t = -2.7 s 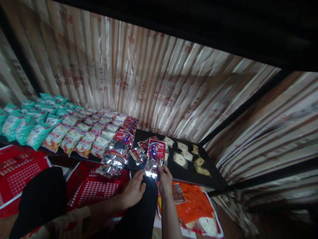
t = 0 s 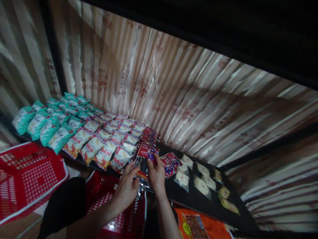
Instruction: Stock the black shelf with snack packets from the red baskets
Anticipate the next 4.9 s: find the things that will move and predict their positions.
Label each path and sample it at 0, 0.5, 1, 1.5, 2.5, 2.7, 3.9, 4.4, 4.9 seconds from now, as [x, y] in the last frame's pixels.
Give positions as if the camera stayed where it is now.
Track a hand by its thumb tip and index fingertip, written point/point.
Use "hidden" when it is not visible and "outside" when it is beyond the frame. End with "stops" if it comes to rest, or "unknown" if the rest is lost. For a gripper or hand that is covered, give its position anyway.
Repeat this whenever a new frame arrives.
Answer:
red and silver snack packet: [145, 161] [148, 152] [152, 136] [151, 135] [141, 159] [140, 159] [141, 157] stops
left hand: [135, 178]/[140, 169] [141, 168]/[146, 162] [146, 148]/[151, 148] [148, 144]/[151, 143] [133, 182]/[139, 173] [134, 179]/[140, 172] [136, 176]/[140, 167] stops
right hand: [150, 158]/[154, 153] [152, 150]/[155, 145] [155, 136]/[156, 133] [155, 134]/[154, 133] [146, 158]/[149, 152] [146, 158]/[148, 151] [138, 152]/[139, 144] [136, 150]/[137, 143] [136, 148]/[139, 142]

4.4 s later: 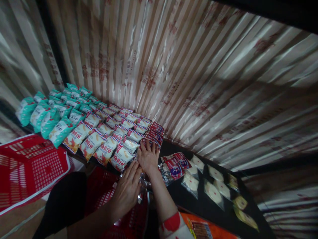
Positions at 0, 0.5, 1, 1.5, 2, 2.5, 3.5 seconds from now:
left hand: [138, 182]/[142, 169] [136, 181]/[141, 170] [138, 180]/[141, 169] [138, 181]/[141, 167] [145, 180]/[145, 165] [145, 176]/[144, 161] [146, 171]/[147, 156]
right hand: [140, 150]/[141, 142] [140, 147]/[143, 140] [153, 153]/[159, 147] [154, 155]/[161, 149] [150, 154]/[156, 149] [149, 151]/[155, 145] [156, 155]/[163, 151]

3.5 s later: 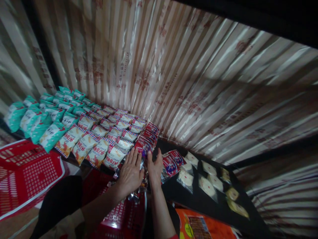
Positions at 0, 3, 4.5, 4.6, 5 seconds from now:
red and silver snack packet: hidden hidden hidden [158, 194] outside
left hand: [141, 169]/[141, 154] [125, 180]/[117, 172] [136, 238]/[133, 236] [142, 237]/[141, 236] outside
right hand: [150, 153]/[158, 149] [179, 174]/[180, 176] unknown

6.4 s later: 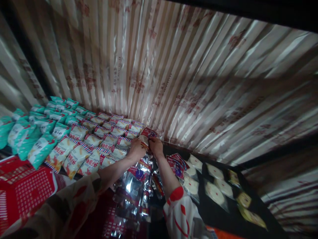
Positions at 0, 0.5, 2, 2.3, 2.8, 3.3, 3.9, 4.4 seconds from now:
red and silver snack packet: [174, 167] [174, 167] [174, 167] [174, 167] [172, 169] [170, 172] [168, 174] [173, 182]
left hand: [142, 147]/[145, 147] [142, 146]/[147, 144] [144, 150]/[145, 145] [143, 150]/[144, 144] [167, 178]/[168, 168] [174, 206]/[170, 188] [175, 220]/[171, 197] [174, 220]/[172, 200]

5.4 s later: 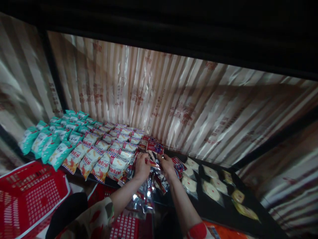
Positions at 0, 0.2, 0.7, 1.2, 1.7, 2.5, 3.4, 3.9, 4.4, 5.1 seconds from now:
red and silver snack packet: [154, 154] [148, 148] [146, 145] [145, 146] [145, 145] [147, 150] [145, 148] [146, 152] stops
red and silver snack packet: [174, 169] [174, 169] [174, 169] [174, 169] [174, 169] [174, 169] [174, 169] [174, 169] [170, 175] [170, 174]
left hand: [146, 162]/[149, 156] [143, 157]/[146, 152] [143, 160]/[145, 152] [140, 158]/[145, 153] [140, 158]/[145, 155] [142, 163]/[144, 156] [142, 163]/[144, 156] [156, 181]/[160, 171] [168, 209]/[168, 188] [170, 209]/[168, 189]

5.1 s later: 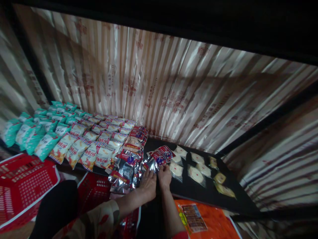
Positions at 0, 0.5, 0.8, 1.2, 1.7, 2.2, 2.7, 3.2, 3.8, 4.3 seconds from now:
red and silver snack packet: [156, 160] [164, 163] [164, 164] [150, 156] [128, 145] [126, 145] [125, 144] [124, 144] [126, 142] [126, 145]
left hand: [155, 190]/[155, 174] [156, 189]/[157, 172] [158, 183]/[158, 168] [144, 165]/[148, 157] [126, 155]/[129, 149] [123, 156]/[128, 150] [124, 156]/[128, 150] [125, 158]/[128, 151] [126, 162]/[128, 152] [124, 161]/[126, 152]

